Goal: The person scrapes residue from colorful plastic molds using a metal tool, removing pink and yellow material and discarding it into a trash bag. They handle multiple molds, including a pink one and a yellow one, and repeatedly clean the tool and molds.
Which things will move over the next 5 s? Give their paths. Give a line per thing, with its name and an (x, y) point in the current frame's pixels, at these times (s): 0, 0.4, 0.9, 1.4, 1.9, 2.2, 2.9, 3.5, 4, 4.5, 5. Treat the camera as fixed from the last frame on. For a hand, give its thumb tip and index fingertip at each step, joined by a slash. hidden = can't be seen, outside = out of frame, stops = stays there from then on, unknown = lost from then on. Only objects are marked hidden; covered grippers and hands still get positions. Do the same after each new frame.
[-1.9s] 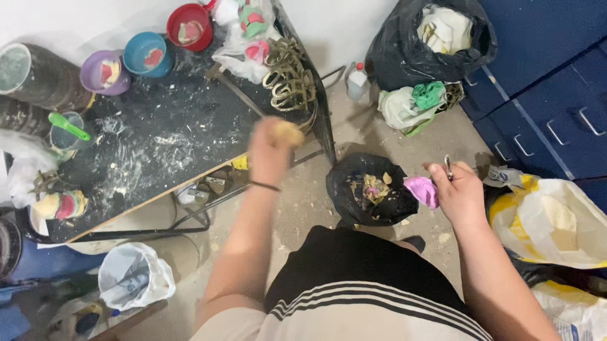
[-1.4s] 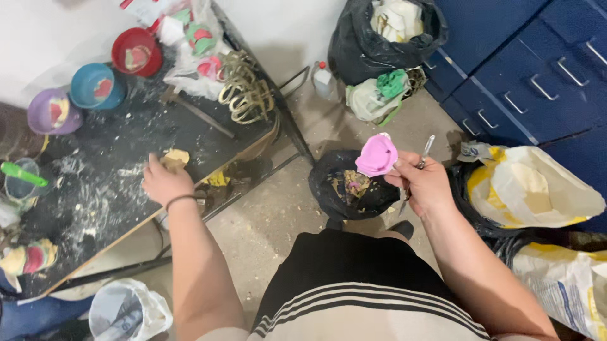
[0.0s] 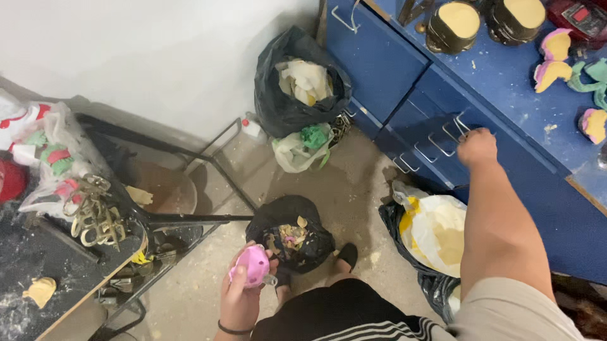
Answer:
metal dental tray with pink mold: (251, 266) (247, 259) (233, 275) (229, 304) (217, 315) (209, 324) (217, 315) outside (221, 318) (220, 324) (194, 284)
metal scraping tool: hidden hidden (293, 274) (263, 312) (249, 325) (244, 329) (239, 334) (243, 324) (241, 337) (256, 301) (268, 274)
blue drawer with metal handle: (471, 129) (452, 154) (438, 165) stops
left hand: (242, 266)/(254, 247) (241, 260)/(254, 238) (226, 267)/(245, 256) (231, 304)/(245, 285) (215, 329)/(233, 300) outside/(227, 313) (223, 319)/(231, 306) outside (215, 313)/(241, 297) (170, 323)/(235, 300) (182, 280)/(200, 258)
right hand: (461, 140)/(463, 142) (428, 181)/(426, 170) (294, 283)/(296, 274) (264, 324)/(275, 318) (250, 334)/(263, 339) (247, 338)/outside outside (238, 329)/(249, 334) outside (225, 325)/(245, 332) (260, 301)/(282, 298)

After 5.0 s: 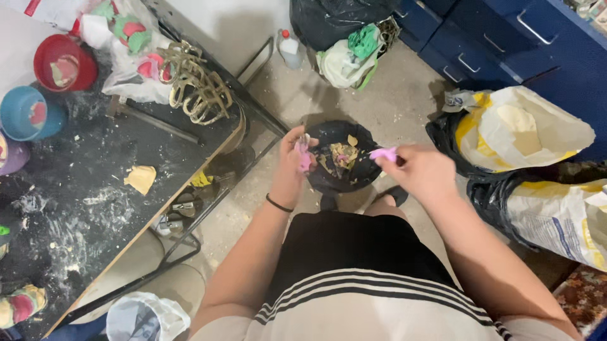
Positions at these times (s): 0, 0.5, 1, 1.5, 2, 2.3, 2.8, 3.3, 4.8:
metal dental tray with pink mold: (303, 154) (304, 151) (326, 152) (339, 166) (337, 158) (335, 159) (326, 156) (334, 162) (326, 157)
metal scraping tool: (367, 151) (364, 141) (349, 148) (358, 170) (360, 172) (351, 175) (344, 174) hidden (346, 145)
left hand: (295, 147)/(303, 132) (288, 140)/(311, 127) (308, 140)/(342, 126) (330, 155)/(359, 143) (326, 156)/(350, 128) (316, 155)/(346, 128) (305, 159)/(334, 123) (315, 159)/(345, 132) (320, 134)/(340, 138)
right hand: (380, 160)/(398, 159) (359, 152)/(369, 147) (357, 151)/(365, 152) (363, 169)/(377, 171) (359, 170)/(367, 175) (352, 174)/(361, 182) (345, 171)/(347, 189) (341, 175)/(365, 183) (359, 153)/(353, 145)

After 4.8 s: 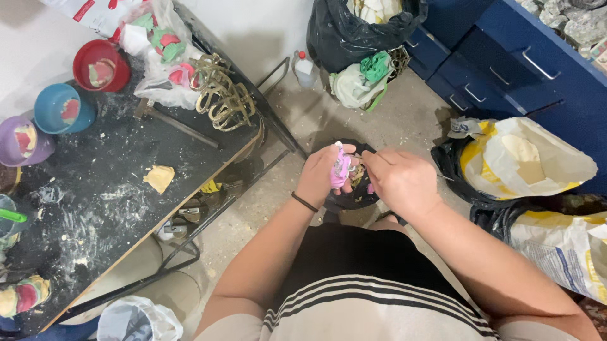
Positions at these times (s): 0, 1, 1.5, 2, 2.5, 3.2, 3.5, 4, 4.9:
metal dental tray with pink mold: (340, 168) (348, 166) (326, 160) (348, 165) (349, 162) (349, 162) (331, 149) (338, 154) (353, 164)
metal scraping tool: (360, 157) (364, 175) (370, 193) (371, 166) (366, 176) (366, 171) (366, 170) (366, 167) (378, 154)
left hand: (336, 146)/(354, 151) (344, 150)/(364, 148) (324, 142)/(342, 140) (345, 148)/(362, 144) (338, 143)/(356, 141) (328, 147)/(347, 146) (308, 137)/(326, 137) (322, 142)/(330, 140) (344, 143)/(356, 143)
right hand: (372, 165)/(367, 158) (370, 179)/(372, 176) (375, 194)/(382, 197) (376, 179)/(380, 175) (366, 181)/(373, 187) (348, 179)/(370, 191) (348, 188)/(363, 188) (353, 164)/(352, 162) (364, 173)/(385, 158)

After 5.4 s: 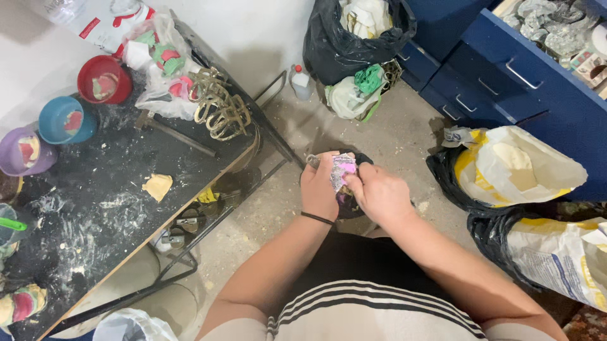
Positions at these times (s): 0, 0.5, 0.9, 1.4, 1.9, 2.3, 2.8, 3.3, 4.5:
metal dental tray with pink mold: (342, 170) (333, 162) (337, 166) (342, 165) (344, 167) (341, 166) (337, 162) (342, 167) (340, 167)
metal scraping tool: (367, 161) (365, 162) (364, 163) (360, 164) (382, 175) (387, 176) (383, 176) (381, 175) (383, 180)
left hand: (329, 153)/(339, 154) (321, 145)/(331, 145) (324, 147)/(337, 145) (328, 150)/(339, 150) (332, 153)/(341, 153) (322, 149)/(338, 147) (321, 148)/(337, 143) (325, 151)/(343, 148) (352, 158)/(359, 160)
right hand: (347, 179)/(366, 181) (347, 174)/(363, 188) (341, 183)/(371, 173) (342, 178)/(368, 174) (341, 174)/(360, 178) (355, 162)/(368, 168) (358, 166)/(364, 163) (359, 169)/(361, 164) (354, 175)/(348, 170)

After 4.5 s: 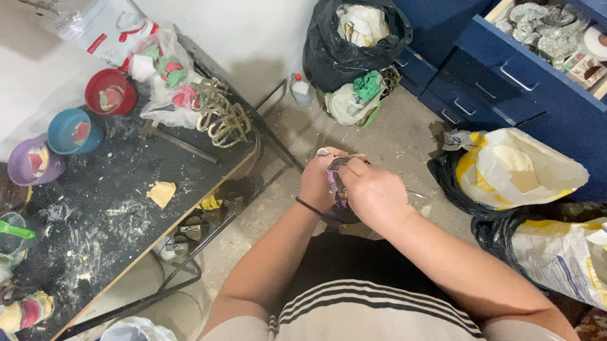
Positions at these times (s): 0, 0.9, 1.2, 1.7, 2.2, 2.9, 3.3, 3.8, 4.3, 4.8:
left hand: (349, 161)/(357, 163) (323, 143)/(339, 147) (322, 145)/(341, 149) (323, 145)/(342, 149) (331, 149)/(353, 155) (337, 152)/(348, 159) (331, 147)/(336, 151) (330, 148)/(342, 156) (328, 147)/(342, 154) (328, 143)/(343, 150)
right hand: (352, 178)/(347, 174) (350, 169)/(350, 167) (351, 178)/(350, 177) (354, 175)/(351, 171) (354, 178)/(351, 174) (354, 192)/(352, 185) (351, 181)/(348, 177) (358, 183)/(355, 179) (356, 182)/(350, 177) (357, 175)/(356, 171)

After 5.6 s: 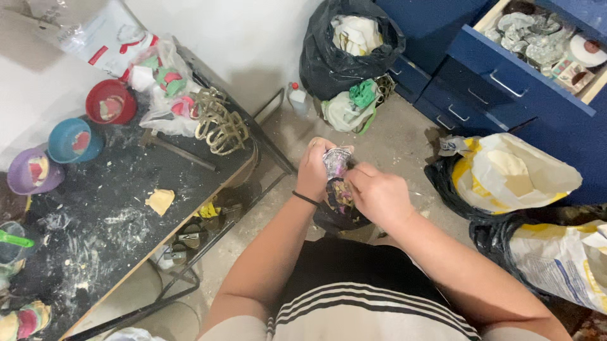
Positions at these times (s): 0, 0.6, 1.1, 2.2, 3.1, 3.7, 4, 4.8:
metal scraping tool: hidden (360, 173) (356, 170) (357, 172) (352, 173) (357, 160) (364, 161) (387, 169)
left hand: (322, 146)/(333, 154) (340, 169)/(328, 155) (315, 156)/(328, 158) (316, 149)/(332, 154) (335, 167)/(325, 152) (322, 144)/(336, 154) (326, 142)/(338, 155) (332, 146)/(334, 152)
right hand: (354, 181)/(352, 179) (339, 181)/(361, 172) (342, 180)/(359, 183) (345, 185)/(364, 181) (341, 182)/(363, 179) (362, 166)/(363, 163) (366, 164)/(364, 165) (373, 169)/(374, 173)

